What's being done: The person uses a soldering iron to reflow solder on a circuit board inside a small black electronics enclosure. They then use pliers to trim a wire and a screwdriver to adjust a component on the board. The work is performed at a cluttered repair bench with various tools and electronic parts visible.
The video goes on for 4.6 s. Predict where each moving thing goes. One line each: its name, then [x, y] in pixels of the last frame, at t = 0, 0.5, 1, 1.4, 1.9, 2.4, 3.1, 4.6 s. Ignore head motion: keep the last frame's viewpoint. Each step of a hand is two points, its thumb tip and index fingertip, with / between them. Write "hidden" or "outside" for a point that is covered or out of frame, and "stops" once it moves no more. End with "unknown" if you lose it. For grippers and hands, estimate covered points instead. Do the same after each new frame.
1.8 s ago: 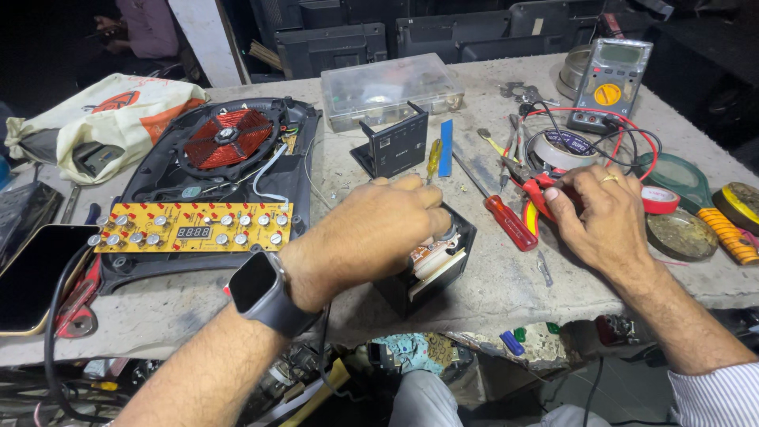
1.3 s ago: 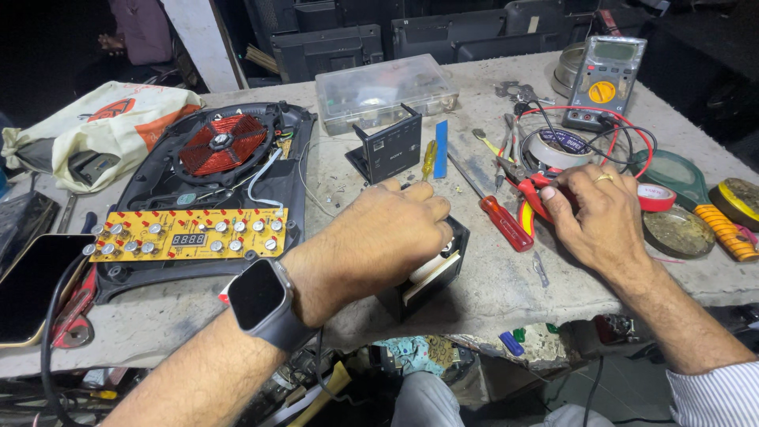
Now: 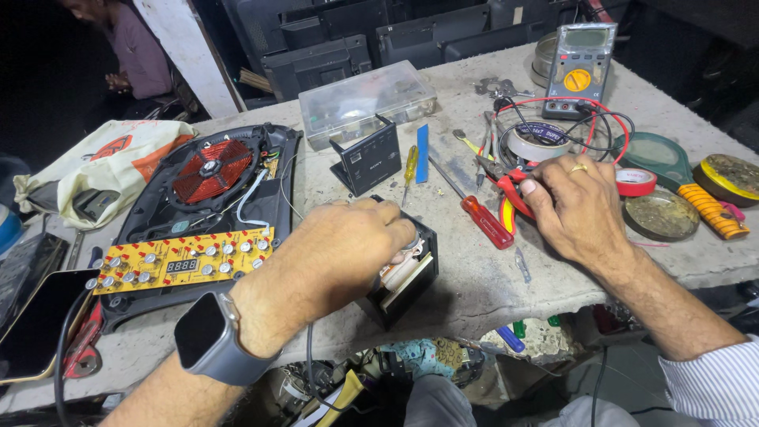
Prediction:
small yellow screwdriver: [410, 167] [410, 167] [410, 167] [408, 175] [434, 120] [447, 171] [428, 196] [431, 200]
red and yellow cutting pliers: [523, 177] [521, 175] [588, 167] [565, 164] stops
small black enclosure with circuit board: [397, 270] [395, 267] [395, 268] [395, 258] [396, 260] [389, 269] [391, 268] [383, 257]
left hand: [388, 257]/[390, 250] [384, 261]/[392, 254] [389, 262]/[386, 253] [372, 255]/[375, 249] [385, 250]/[390, 246] [382, 264]/[390, 246] [383, 259]/[386, 240] [369, 250]/[375, 245]
right hand: [526, 190]/[539, 181] [527, 189]/[538, 179] [490, 177]/[503, 169] [422, 171]/[395, 163] [443, 134]/[441, 114] [451, 185]/[445, 176] [410, 210]/[417, 208] [407, 212]/[413, 203]

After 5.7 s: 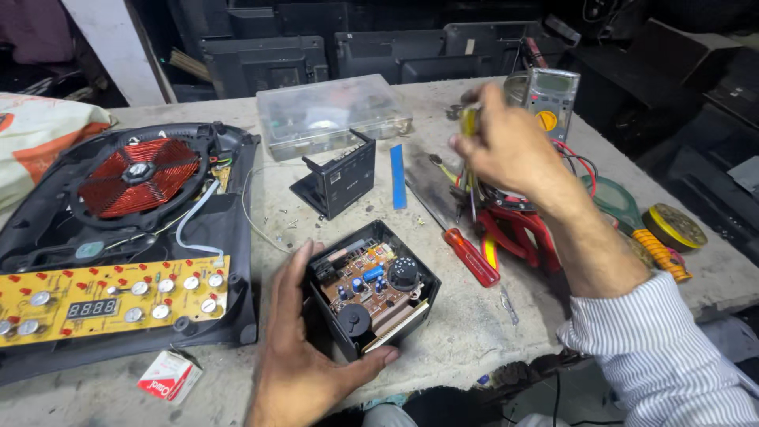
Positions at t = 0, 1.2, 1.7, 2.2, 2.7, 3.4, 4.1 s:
small yellow screwdriver: [470, 128] hidden [420, 190] stops
large red-handled screwdriver: [454, 238] [583, 100] [466, 122] [455, 136] [452, 145] [451, 164] [417, 151]
small black enclosure with circuit board: [371, 294] [402, 297] stops
left hand: [394, 355]/[307, 244] [446, 198]/[453, 178] [411, 241]/[420, 231] [406, 254]/[404, 244] [402, 258]/[406, 248] [404, 268]/[403, 253] [403, 241]/[423, 232]
right hand: [451, 140]/[471, 98] [679, 17]/outside [488, 36]/[475, 35] [451, 53]/[463, 34] [441, 73]/[459, 28] [431, 83]/[441, 12] [451, 68]/[376, 71]

